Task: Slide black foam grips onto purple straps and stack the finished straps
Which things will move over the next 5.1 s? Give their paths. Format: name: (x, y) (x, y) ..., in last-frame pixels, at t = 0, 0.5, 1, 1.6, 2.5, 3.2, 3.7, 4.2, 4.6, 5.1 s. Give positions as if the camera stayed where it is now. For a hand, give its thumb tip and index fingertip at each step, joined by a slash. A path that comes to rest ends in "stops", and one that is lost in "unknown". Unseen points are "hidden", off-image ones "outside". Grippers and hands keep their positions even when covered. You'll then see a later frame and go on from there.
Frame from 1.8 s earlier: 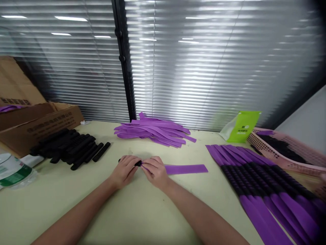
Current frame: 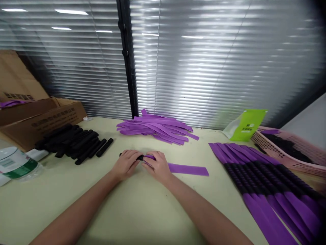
purple strap: (172, 168) (171, 167) (171, 168) (169, 167) (164, 165) (160, 162) (157, 163) stops

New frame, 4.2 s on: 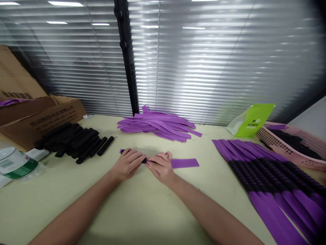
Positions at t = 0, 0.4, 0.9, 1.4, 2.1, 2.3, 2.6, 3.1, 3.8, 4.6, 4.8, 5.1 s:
purple strap: (159, 162) (159, 160) (158, 161) (157, 160) (150, 156) (151, 158) (154, 161) (152, 158) (151, 159) (145, 157) stops
black foam grip: (135, 157) (135, 155) (133, 154) (135, 156) (130, 153) (131, 155) (134, 157) (133, 155) (133, 156) (131, 154) (131, 155) (133, 156)
left hand: (139, 163)/(147, 156) (140, 160)/(147, 154) (137, 159)/(144, 153) (140, 162)/(148, 155) (135, 158)/(141, 151) (137, 159)/(143, 153) (138, 161)/(145, 155) (139, 160)/(145, 154) (138, 161)/(145, 155) (137, 158)/(142, 152) (137, 159)/(143, 153) (139, 161)/(146, 155)

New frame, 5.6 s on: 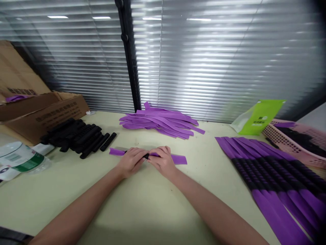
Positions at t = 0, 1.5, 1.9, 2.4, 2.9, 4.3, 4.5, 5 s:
purple strap: (148, 157) (157, 152) (159, 153) (163, 149) (167, 156) (152, 158) stops
black foam grip: (138, 154) (160, 152) (163, 153) (164, 149) (171, 156) (154, 158) stops
left hand: (144, 159)/(150, 153) (139, 152)/(139, 154) (137, 155)/(139, 147) (127, 146)/(128, 143) (138, 153)/(140, 148) (106, 132)/(115, 134) (98, 130)/(107, 133) (145, 164)/(143, 159)
right hand: (147, 160)/(148, 159) (156, 155)/(157, 150) (167, 158)/(168, 145) (194, 149)/(196, 153) (184, 156)/(181, 150) (212, 134)/(203, 136) (207, 134)/(200, 137) (161, 160)/(161, 153)

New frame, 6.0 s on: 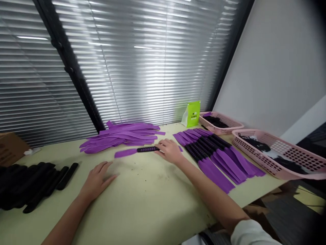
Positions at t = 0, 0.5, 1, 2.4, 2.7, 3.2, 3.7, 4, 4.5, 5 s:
purple strap: (148, 149) (202, 151) (201, 152) (200, 151) (200, 149) (159, 180) (157, 187) (157, 188) (157, 187) (208, 133)
black foam grip: (147, 149) (201, 150) (201, 150) (199, 150) (200, 149) (157, 180) (154, 187) (155, 188) (156, 188) (207, 132)
left hand: (114, 176)/(113, 163) (115, 175)/(114, 165) (115, 175)/(115, 165) (115, 175)/(115, 166) (115, 175)/(115, 166) (134, 180)/(139, 172) (136, 182)/(138, 182) (136, 181)/(137, 183) (138, 182)/(139, 182) (169, 175)/(173, 164)
right hand: (155, 152)/(156, 147) (203, 149)/(206, 149) (200, 153)/(204, 154) (195, 141)/(195, 142) (193, 144)/(197, 145) (152, 180)/(151, 177) (149, 189)/(148, 185) (149, 191)/(149, 185) (150, 191)/(150, 186) (198, 131)/(199, 128)

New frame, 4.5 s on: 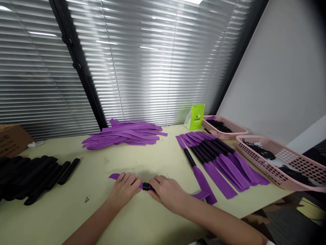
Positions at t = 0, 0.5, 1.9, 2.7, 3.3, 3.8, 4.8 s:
purple strap: (158, 189) (214, 136) (199, 155) (199, 155) (199, 155) (196, 156) (196, 156)
black foam grip: (156, 189) (213, 135) (199, 155) (199, 155) (199, 155) (196, 156) (196, 156)
left hand: (139, 182)/(139, 181) (170, 177)/(174, 165) (201, 163)/(195, 153) (201, 162)/(192, 152) (181, 163)/(176, 152) (113, 167)/(108, 161) (114, 167)/(115, 167)
right hand: (150, 192)/(151, 186) (203, 134)/(204, 131) (195, 150)/(198, 147) (195, 150)/(198, 148) (186, 153)/(188, 152) (144, 153)/(145, 145) (157, 156)/(156, 160)

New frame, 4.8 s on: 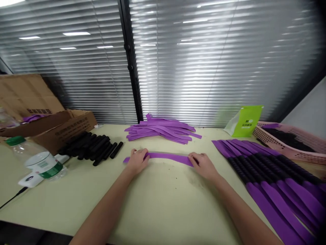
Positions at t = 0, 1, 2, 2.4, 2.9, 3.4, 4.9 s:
purple strap: (164, 156) (171, 157) (182, 161) (179, 162) (181, 159) (180, 161) (176, 160)
black foam grip: hidden (142, 146) (166, 165) (189, 155) (163, 164) (204, 150) (178, 153)
left hand: (148, 156)/(148, 156) (140, 150)/(142, 143) (152, 160)/(157, 154) (147, 164)/(153, 154) (150, 158)/(156, 147) (148, 163)/(158, 149) (139, 154)/(139, 142)
right hand: (190, 157)/(187, 160) (189, 159)/(185, 152) (169, 169)/(168, 165) (190, 159)/(188, 157) (171, 168)/(167, 161) (205, 155)/(204, 155) (181, 158)/(180, 157)

